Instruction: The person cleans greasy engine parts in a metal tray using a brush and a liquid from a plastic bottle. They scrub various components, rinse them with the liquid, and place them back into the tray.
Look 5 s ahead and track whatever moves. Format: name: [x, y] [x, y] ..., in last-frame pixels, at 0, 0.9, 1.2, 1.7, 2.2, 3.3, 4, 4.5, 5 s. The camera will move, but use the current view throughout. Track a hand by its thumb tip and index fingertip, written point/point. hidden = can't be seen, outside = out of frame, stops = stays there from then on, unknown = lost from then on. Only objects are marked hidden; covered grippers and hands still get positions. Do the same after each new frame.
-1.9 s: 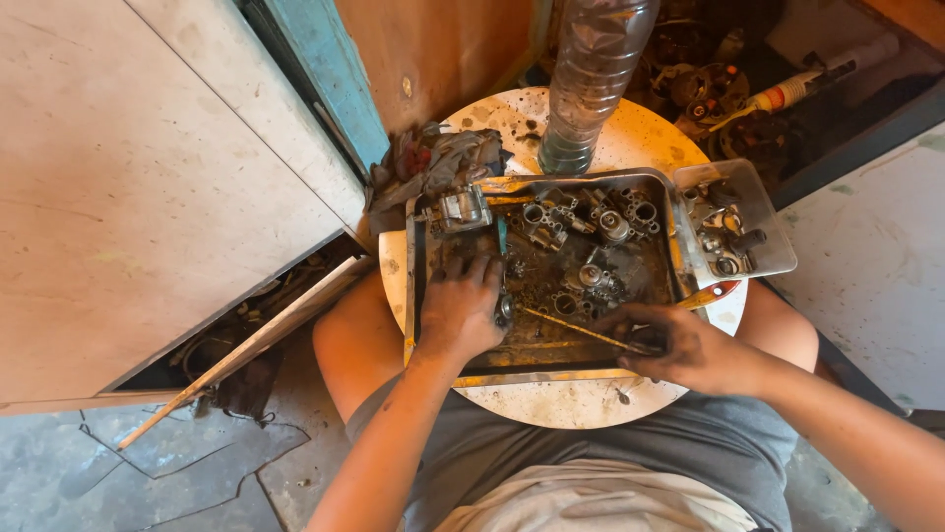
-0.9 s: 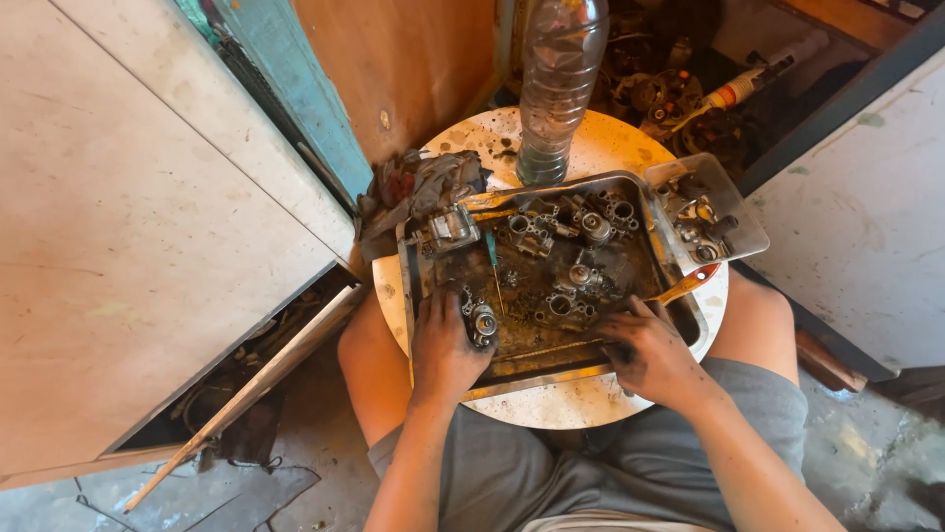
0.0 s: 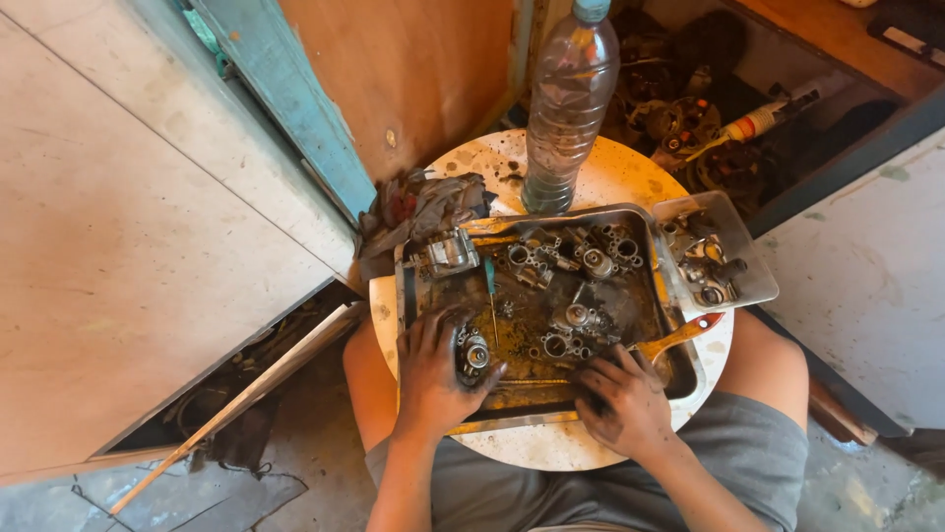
greasy metal carburetor: [471, 353] [462, 340] [486, 349] [493, 358] [482, 360] [473, 349] [495, 382] [492, 379] [537, 377]
left hand: [505, 363]/[469, 312] [475, 338]/[452, 332] [470, 336]/[469, 325] [454, 334]/[483, 334] [442, 332]/[463, 337] [460, 336]/[471, 318] [489, 375]/[506, 347] [477, 352]/[502, 352] [476, 387]/[504, 430]
right hand: [575, 395]/[574, 377] [580, 388]/[578, 381] [580, 392]/[574, 379] [577, 387]/[582, 384] [579, 386]/[580, 387] [511, 377]/[518, 378] [517, 463]/[518, 344] [520, 464]/[540, 364] [549, 396]/[536, 361]

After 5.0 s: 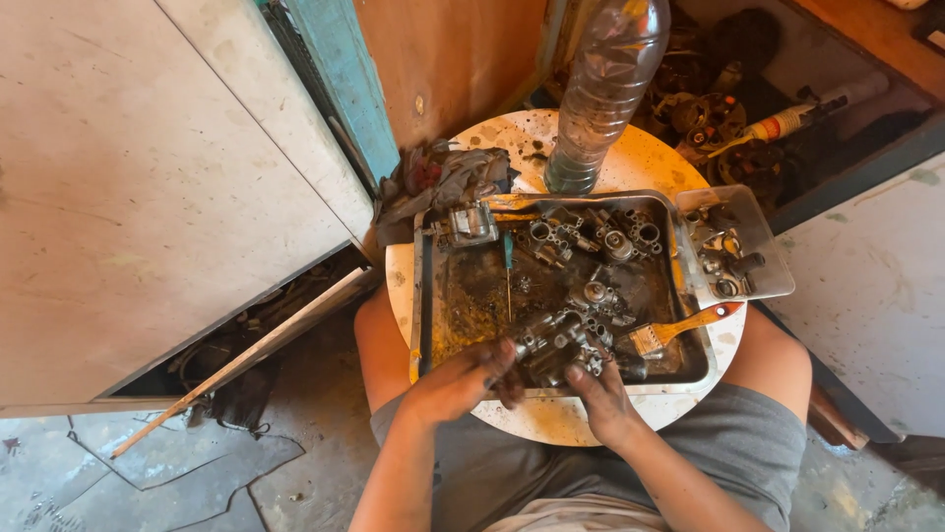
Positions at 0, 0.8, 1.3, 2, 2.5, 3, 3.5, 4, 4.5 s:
greasy metal carburetor: [558, 346] [490, 335] [471, 323] [495, 332] [525, 337] [531, 342] stops
long metal screwdriver: [566, 356] [566, 356] [577, 362] [657, 354] [661, 332] [654, 317] [654, 314] [654, 311] [647, 316]
left hand: [504, 347]/[522, 396] [527, 360]/[485, 305] [510, 335]/[459, 300] [531, 345]/[483, 314] [557, 354]/[509, 322] [559, 364]/[516, 328] [559, 363]/[515, 330] [557, 365]/[518, 326] [559, 367]/[524, 327]
right hand: [569, 366]/[554, 334] [577, 376]/[564, 346] [618, 382]/[626, 360] [733, 335]/[728, 348] [738, 323]/[739, 304] [713, 296]/[724, 306] [710, 287]/[730, 306] [717, 290]/[730, 291] [692, 299]/[712, 295]

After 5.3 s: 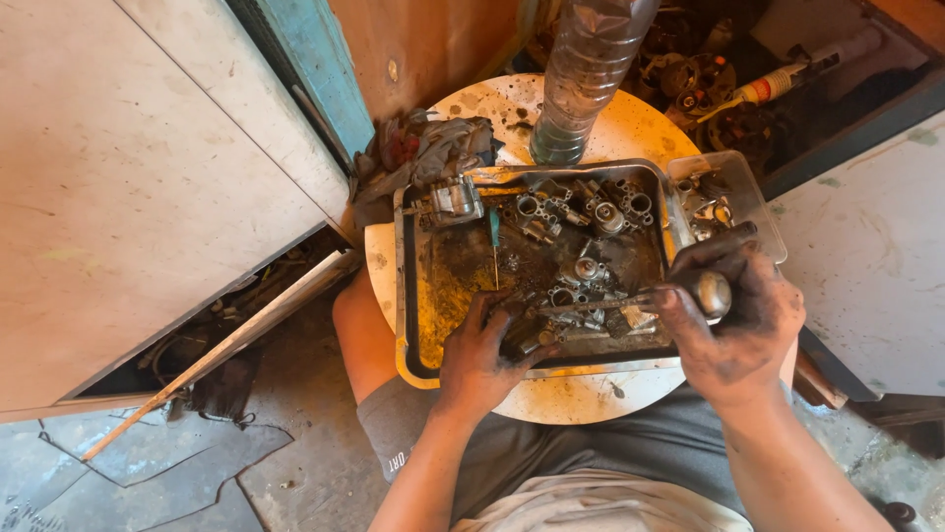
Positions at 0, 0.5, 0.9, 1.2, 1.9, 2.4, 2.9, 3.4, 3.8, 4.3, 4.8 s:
long metal screwdriver: [635, 301] [581, 260] [555, 237] [544, 230] [542, 224] [536, 223] stops
left hand: [557, 349]/[520, 306] [551, 348]/[526, 298] [539, 347]/[513, 300] [535, 348]/[498, 287] [536, 347]/[510, 295] stops
right hand: [661, 287]/[686, 276] [567, 205]/[647, 209] [563, 173]/[608, 147] [539, 171]/[578, 160] [537, 159]/[582, 159] [539, 161]/[562, 123] [558, 149]/[568, 112] [530, 164]/[563, 135] [532, 163]/[566, 146] [553, 146]/[559, 140] [532, 168]/[563, 144]

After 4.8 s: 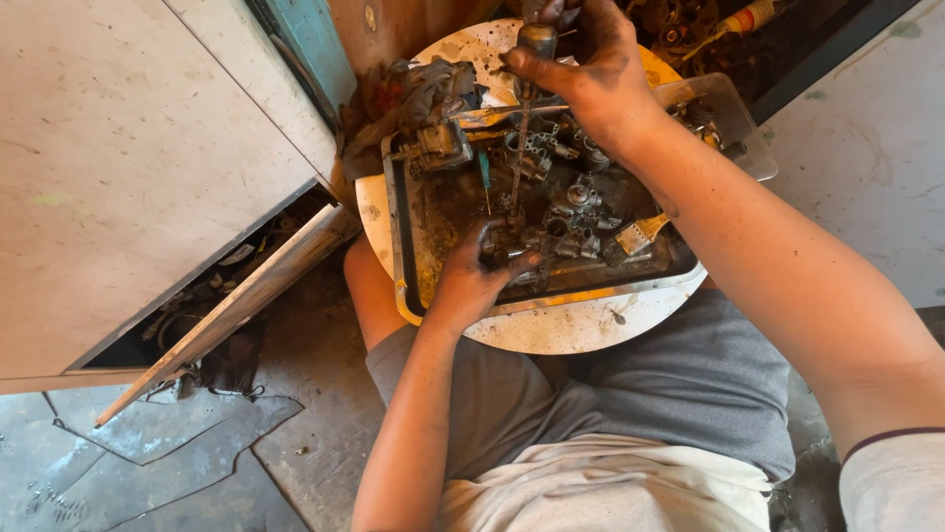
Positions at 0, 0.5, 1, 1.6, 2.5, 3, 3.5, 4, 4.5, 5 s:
right hand: [514, 57]/[543, 26] [517, 46]/[530, 27] [544, 51]/[532, 21] [514, 64]/[529, 32] [518, 51]/[539, 22] [561, 47]/[556, 21] [521, 39]/[548, 19] [559, 46]/[551, 19] [523, 44]/[544, 24] [549, 49]/[540, 22]

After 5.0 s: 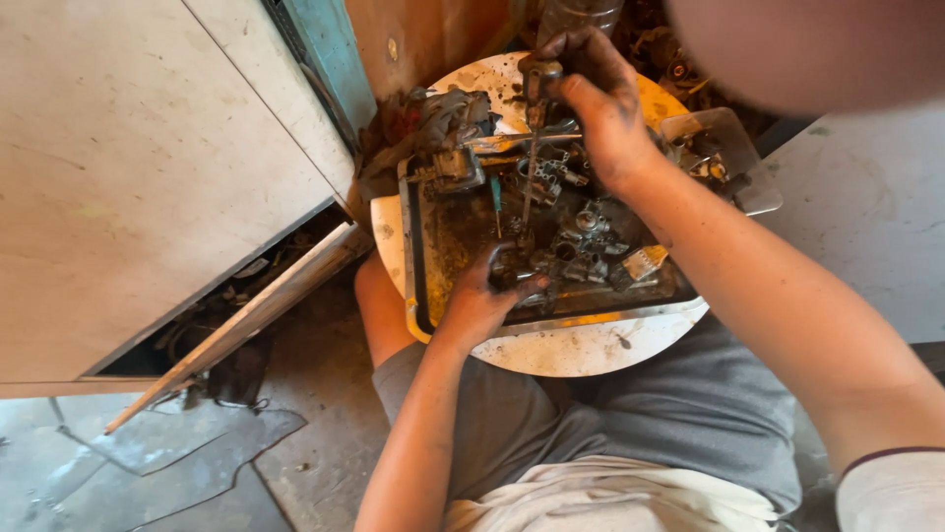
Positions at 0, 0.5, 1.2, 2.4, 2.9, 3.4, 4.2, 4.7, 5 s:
right hand: [561, 88]/[553, 64] [530, 85]/[548, 64] [532, 86]/[529, 61] [533, 86]/[548, 56] [546, 84]/[555, 53] [560, 83]/[554, 45] [536, 84]/[547, 51] [551, 77]/[540, 49] [529, 89]/[540, 51]

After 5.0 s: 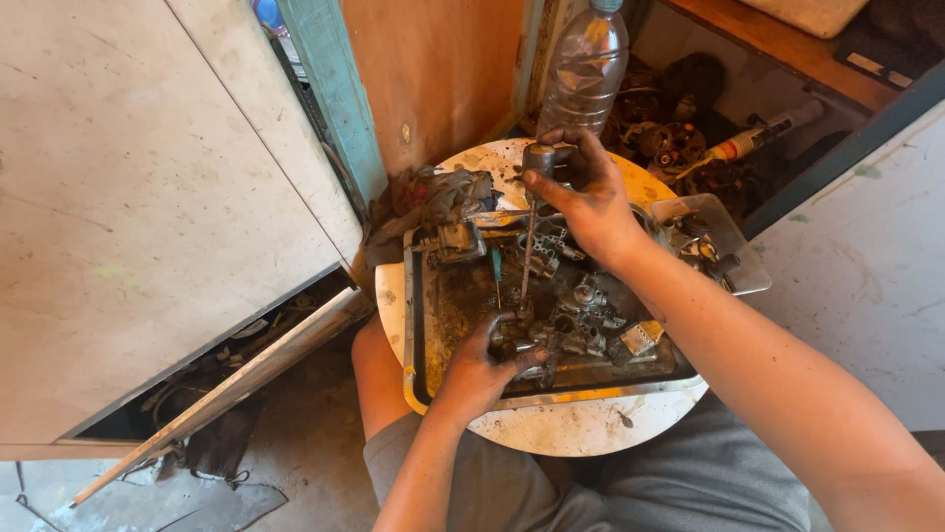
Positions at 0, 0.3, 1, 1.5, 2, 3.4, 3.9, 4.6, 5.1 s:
long metal screwdriver: [532, 231] [540, 219] [591, 226] [632, 272] [603, 289] [587, 276] stops
wooden paintbrush with red tip: [657, 330] [657, 330] [657, 330] [657, 330] [658, 318] [681, 312] stops
left hand: [543, 355]/[513, 320] [542, 347]/[515, 310] [541, 333]/[518, 306] [541, 334]/[520, 305] [540, 332]/[518, 302] [546, 356]/[504, 315] [531, 345]/[510, 315] [519, 361]/[530, 327] [509, 360]/[527, 345]
right hand: [529, 174]/[539, 143] [553, 152]/[557, 126] [590, 161]/[589, 155] [681, 243]/[678, 234] [633, 281]/[631, 269] [526, 315]/[543, 317] [535, 339]/[532, 322] [545, 346]/[542, 330] [536, 360]/[533, 329]

